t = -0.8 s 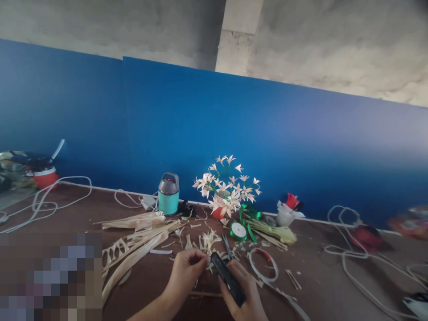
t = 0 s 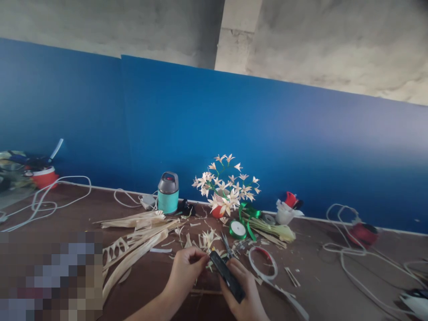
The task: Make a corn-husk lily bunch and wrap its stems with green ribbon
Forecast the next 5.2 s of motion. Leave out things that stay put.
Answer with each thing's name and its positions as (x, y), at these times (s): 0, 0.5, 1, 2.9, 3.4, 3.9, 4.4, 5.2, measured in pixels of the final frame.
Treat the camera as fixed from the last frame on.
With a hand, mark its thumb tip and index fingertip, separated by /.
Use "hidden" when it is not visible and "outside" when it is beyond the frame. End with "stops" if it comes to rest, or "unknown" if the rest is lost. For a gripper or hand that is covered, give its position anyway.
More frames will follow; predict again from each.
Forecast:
black hot glue gun: (227, 277) (229, 277) (230, 277) (236, 270) (250, 292) (286, 301) stops
corn-husk lily bunch: (209, 259) (209, 259) (209, 260) (212, 252) (207, 252) (216, 255) (216, 254) (201, 224)
green ribbon strand: (250, 229) (250, 229) (250, 229) (250, 229) (250, 229) (250, 229) (247, 214) (218, 256)
left hand: (211, 256)/(207, 263) (211, 256)/(207, 263) (212, 256)/(207, 263) (209, 256)/(209, 262) (204, 245)/(203, 252) (211, 252)/(208, 260) (212, 252)/(209, 260) (202, 245)/(198, 253)
right hand: (223, 280)/(223, 273) (223, 279)/(222, 276) (224, 279)/(223, 275) (221, 273)/(223, 276) (257, 308)/(253, 295) (281, 265)/(277, 269) (256, 215)/(252, 219) (215, 275)/(213, 272)

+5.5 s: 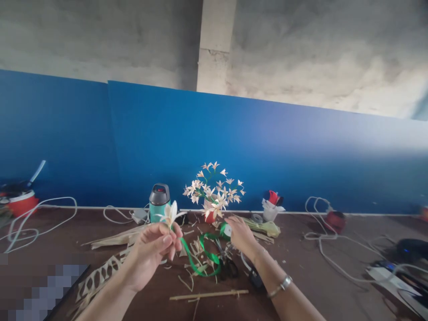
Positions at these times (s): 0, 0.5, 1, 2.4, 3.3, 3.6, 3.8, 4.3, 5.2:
corn-husk lily bunch: (171, 217) (212, 235) (228, 236) (197, 246) (198, 258) (198, 248) (198, 248) (199, 249) (201, 250)
green ribbon strand: (199, 264) (209, 268) (206, 277) (191, 266) (200, 264) (202, 267) (202, 270) (203, 273) (205, 274)
left hand: (172, 239)/(169, 245) (207, 249)/(205, 248) (225, 247)/(224, 248) (193, 260)/(191, 265) (193, 254)/(191, 263) (200, 258)/(197, 270) (201, 261)/(197, 273) (202, 262)/(197, 275) (202, 266)/(201, 274)
right hand: (235, 236)/(222, 222) (225, 230)/(217, 226) unknown

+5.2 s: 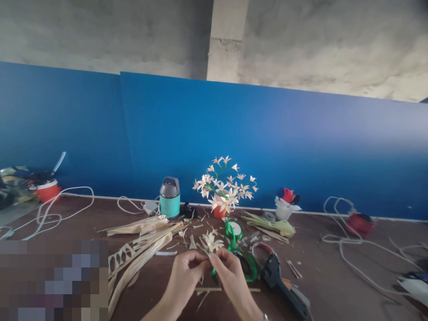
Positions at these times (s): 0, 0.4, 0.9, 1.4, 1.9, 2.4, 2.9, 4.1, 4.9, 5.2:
green ribbon strand: (216, 269) (216, 269) (214, 266) (217, 272) (216, 270) (215, 266) (216, 269) (222, 278) (219, 280) (219, 268)
left hand: (212, 261)/(211, 269) (211, 261)/(211, 268) (209, 259)/(208, 269) (211, 263)/(210, 269) (209, 256)/(208, 269) (208, 254)/(206, 266) (208, 257)/(206, 269) (212, 260)/(212, 256) (209, 256)/(209, 264) (206, 252)/(203, 260)
right hand: (210, 252)/(216, 267) (210, 253)/(215, 266) (212, 256)/(214, 259) (212, 253)/(214, 263) (212, 252)/(214, 262) (212, 256)/(212, 255) (212, 259)/(211, 256) (211, 257)/(214, 262) (210, 258)/(211, 263) (213, 259)/(212, 265)

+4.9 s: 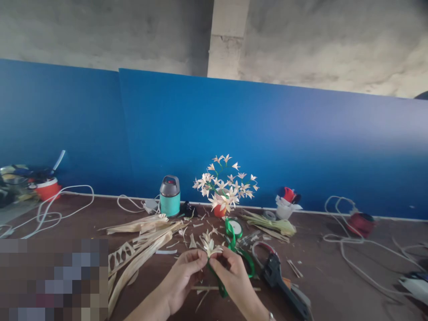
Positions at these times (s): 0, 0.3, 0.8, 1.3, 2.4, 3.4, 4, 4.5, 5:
corn-husk lily bunch: (209, 249) (206, 243) (211, 247) (210, 250) (202, 244) (201, 248) stops
green ribbon strand: (219, 279) (219, 267) (225, 267) (221, 279) (206, 272) (210, 274) (210, 272) (212, 267) (214, 270)
left hand: (209, 255)/(210, 264) (206, 251)/(203, 259) (209, 253)/(208, 259) (212, 262)/(211, 260) (208, 251)/(206, 260) (209, 258)/(213, 255) (209, 255)/(206, 259) stops

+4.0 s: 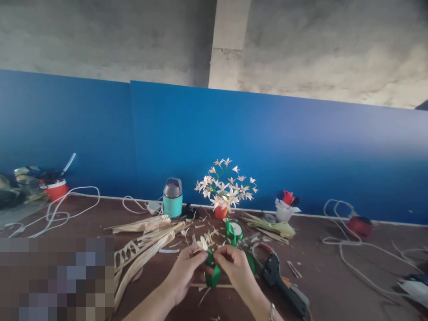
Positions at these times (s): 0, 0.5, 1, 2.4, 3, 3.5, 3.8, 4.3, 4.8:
left hand: (211, 252)/(208, 256) (212, 252)/(211, 257) (211, 255)/(210, 258) (211, 255)/(208, 260) (208, 251)/(203, 266) (208, 249)/(206, 261) (208, 246)/(207, 257) (211, 248)/(212, 267) (212, 252)/(212, 265)

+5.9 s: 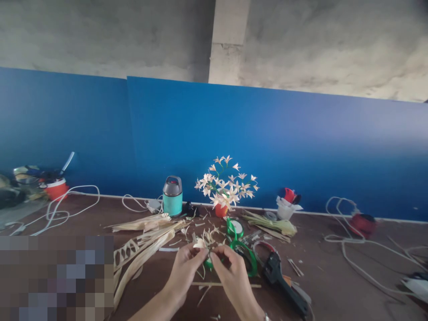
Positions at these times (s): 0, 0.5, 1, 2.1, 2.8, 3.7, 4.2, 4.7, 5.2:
corn-husk lily bunch: (201, 245) (203, 247) (204, 247) (208, 242) (213, 253) (214, 248) (213, 248) (214, 250) (215, 252)
green ribbon strand: (209, 264) (210, 264) (210, 263) (214, 280) (214, 284) (216, 277) (216, 277) (214, 284) (214, 285)
left hand: (208, 248)/(210, 257) (211, 253)/(209, 258) (209, 256)/(208, 258) (210, 253)/(208, 258) (213, 267)/(208, 267) (209, 259)/(211, 264) (208, 259)/(209, 265) (213, 262)/(206, 268) (213, 266)/(206, 270)
right hand: (212, 252)/(213, 261) (215, 248)/(215, 259) (213, 258)/(213, 265) (211, 255)/(210, 261) (215, 266)/(215, 263) (212, 258)/(213, 260) (213, 259)/(213, 262) (214, 266)/(212, 262) (213, 264)/(218, 267)

